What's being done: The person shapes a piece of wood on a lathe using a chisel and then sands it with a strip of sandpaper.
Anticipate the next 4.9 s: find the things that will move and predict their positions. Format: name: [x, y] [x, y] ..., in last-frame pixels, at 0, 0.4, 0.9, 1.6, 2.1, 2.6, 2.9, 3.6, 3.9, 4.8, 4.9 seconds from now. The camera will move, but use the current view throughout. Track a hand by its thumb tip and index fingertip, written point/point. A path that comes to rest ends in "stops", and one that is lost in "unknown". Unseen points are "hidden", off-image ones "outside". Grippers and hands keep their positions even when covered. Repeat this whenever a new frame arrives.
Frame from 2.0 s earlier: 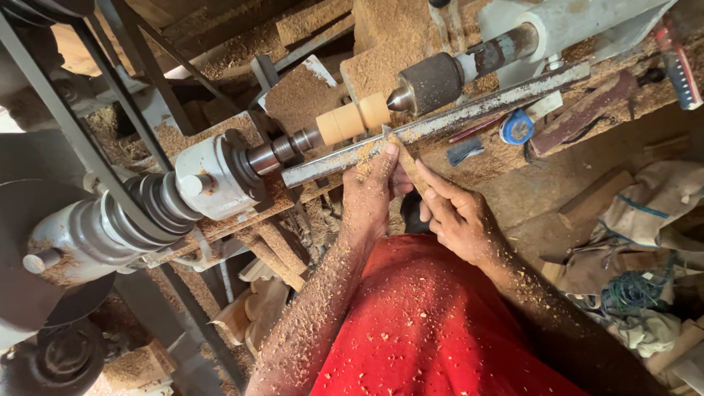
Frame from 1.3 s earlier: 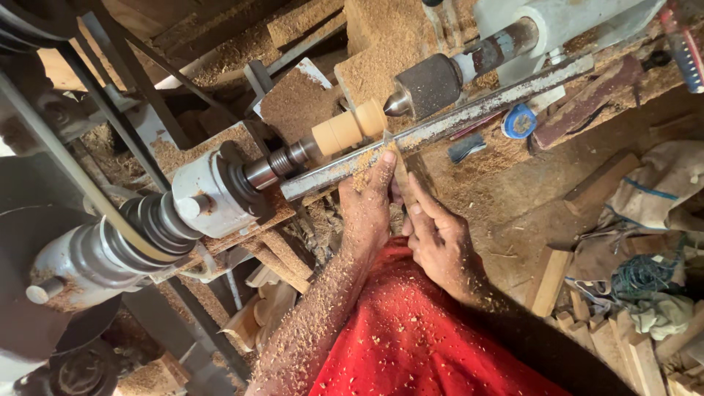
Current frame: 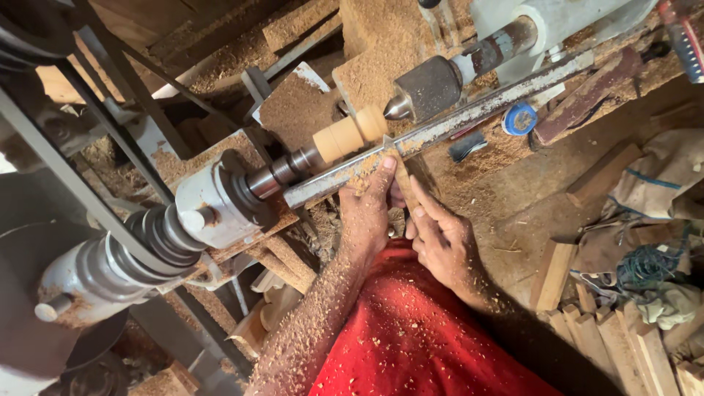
flat metal chisel: [409, 194] [404, 187] [404, 186] [414, 183] [372, 210] [354, 203] [371, 211] [410, 188] [395, 191] [359, 202] [356, 203]
left hand: [389, 163]/[399, 169] [386, 156]/[393, 165] [386, 154]/[393, 159] [394, 155]/[409, 168] [380, 181]/[386, 189] [360, 184]/[359, 211] [369, 201]/[374, 214] [419, 206]/[424, 208] [401, 216]/[408, 215] [354, 217]/[363, 212] [350, 216]/[359, 212]
right hand: [416, 214]/[410, 181] [408, 210]/[405, 177] [409, 207]/[406, 173] [421, 204]/[416, 169] [379, 227]/[386, 179] [351, 230]/[357, 184] [391, 206]/[384, 182] [410, 182]/[403, 150] [397, 187]/[393, 159] [376, 196]/[372, 163] [376, 197]/[372, 162]

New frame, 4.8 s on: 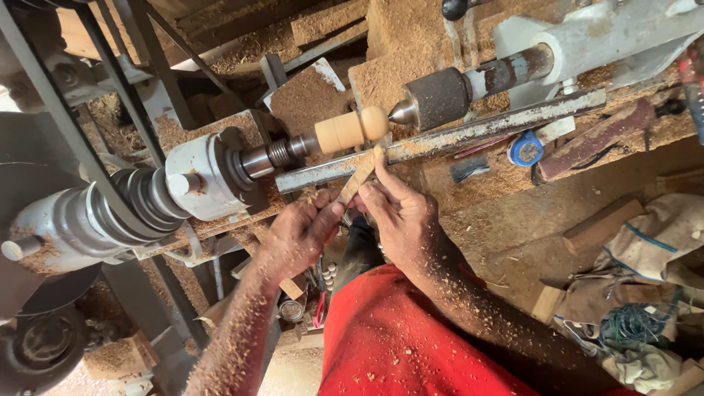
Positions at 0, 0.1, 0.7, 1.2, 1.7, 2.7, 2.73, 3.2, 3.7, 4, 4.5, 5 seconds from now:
flat metal chisel: [349, 192] [346, 193] [329, 185] [409, 219] [412, 210] [402, 200] [401, 199] [397, 198] [431, 178] [441, 169] [443, 175] [407, 194]
left hand: [340, 206]/[351, 204] [337, 204]/[348, 203] [319, 192]/[333, 199] [398, 258]/[404, 246] [383, 173]/[397, 183] [375, 165]/[390, 184] [375, 165]/[390, 184] [371, 164]/[387, 183] [387, 158]/[406, 166] [394, 154]/[411, 164] [397, 156]/[415, 164] [380, 163]/[395, 176]
right hand: [367, 189]/[369, 156] [366, 190]/[369, 156] [355, 195]/[364, 152] [408, 219]/[399, 218] [416, 222]/[411, 182] [405, 215]/[397, 180] [405, 215]/[396, 180] [402, 213]/[394, 177] [445, 190]/[425, 164] [457, 179]/[433, 157] [451, 185]/[430, 158] [415, 213]/[406, 178]

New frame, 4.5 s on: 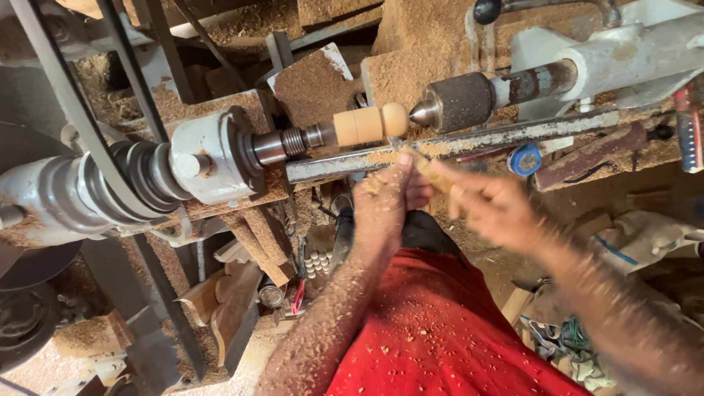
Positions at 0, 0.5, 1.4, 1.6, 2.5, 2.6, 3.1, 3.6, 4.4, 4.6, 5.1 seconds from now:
flat metal chisel: [445, 183] [410, 199] [405, 196] [423, 189] [451, 166] [451, 168] [412, 193] [400, 197] [444, 180] [432, 193] [412, 203]
left hand: [402, 159]/[418, 168] [386, 164]/[397, 179] [375, 163]/[387, 171] [385, 158]/[398, 168] [405, 151]/[422, 165] [405, 153]/[422, 166] [383, 161]/[394, 170] [374, 162]/[386, 170] [407, 159]/[422, 171] [410, 195]/[412, 191] [419, 229]/[419, 240]
right hand: [453, 193]/[434, 164] [416, 219]/[409, 182] [414, 213]/[405, 179] [435, 202]/[420, 172] [469, 175]/[445, 153] [467, 178]/[444, 154] [424, 210]/[413, 175] [409, 218]/[404, 181] [457, 190]/[437, 164] [431, 206]/[425, 193] [414, 187]/[417, 153]

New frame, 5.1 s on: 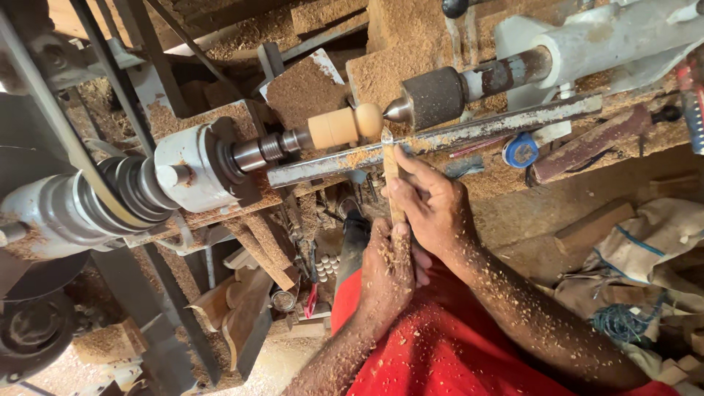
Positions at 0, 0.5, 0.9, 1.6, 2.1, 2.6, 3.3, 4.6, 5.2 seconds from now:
flat metal chisel: [395, 200] [384, 198] [365, 196] [331, 193] [321, 187] [366, 193] [370, 193] [368, 197] [393, 191]
left hand: [403, 226]/[406, 238] [390, 223]/[394, 236] [362, 224]/[366, 237] [320, 211]/[325, 228] [303, 196]/[309, 221] [360, 222]/[374, 238] [364, 222]/[376, 236] [366, 229]/[378, 239] [399, 216]/[411, 229]
right hand: [395, 184]/[396, 150] [387, 182]/[385, 150] [370, 185]/[376, 154] [352, 184]/[363, 154] [352, 186]/[362, 152] [371, 188]/[380, 148] [374, 185]/[377, 145] [372, 199]/[382, 156] [395, 185]/[393, 144]

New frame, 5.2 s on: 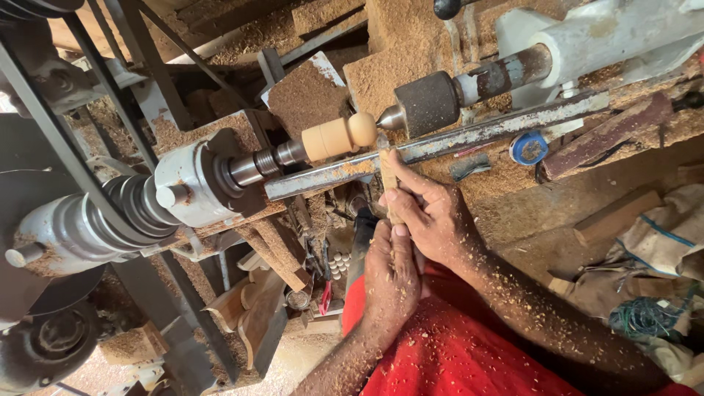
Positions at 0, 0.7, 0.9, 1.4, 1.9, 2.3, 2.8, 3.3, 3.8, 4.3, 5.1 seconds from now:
flat metal chisel: [393, 200] [368, 200] [358, 202] [331, 202] [325, 202] [384, 205] [373, 202] [336, 207] [370, 235] [355, 246] [356, 231]
left hand: [400, 226]/[413, 238] [364, 229]/[375, 245] [351, 231]/[360, 246] [314, 219]/[325, 240] [309, 225]/[321, 234] [391, 231]/[406, 237] [372, 229]/[385, 245] [324, 226]/[333, 248] [358, 257]/[371, 248] [329, 204]/[344, 205] [326, 189]/[344, 205]
right hand: [394, 194]/[391, 152] [369, 203]/[371, 159] [363, 202]/[370, 158] [348, 203]/[361, 161] [347, 214]/[361, 169] [386, 203]/[388, 161] [373, 201]/[379, 157] [348, 206]/[360, 163] [378, 227]/[376, 216] [358, 260]/[357, 222] [363, 254]/[362, 219]

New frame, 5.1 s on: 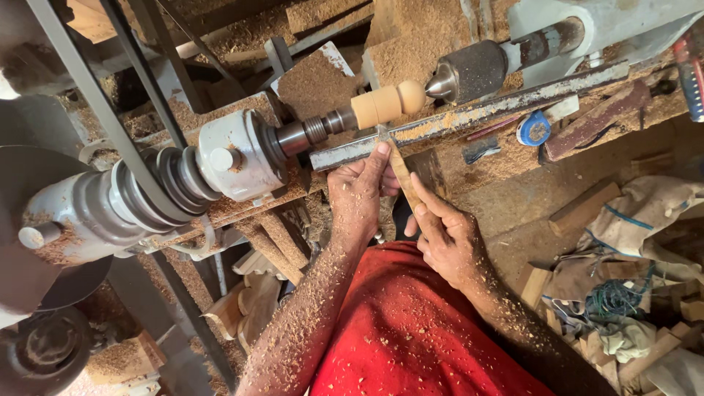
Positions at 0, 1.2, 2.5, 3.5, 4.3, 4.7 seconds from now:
flat metal chisel: [409, 189] [414, 182] [406, 187] [410, 187] [422, 177] [422, 175]
right hand: [417, 211]/[412, 179] [427, 205]/[419, 172] [414, 211]/[409, 178] [418, 209]/[413, 177] [436, 197]/[425, 165] [436, 191]/[422, 160]

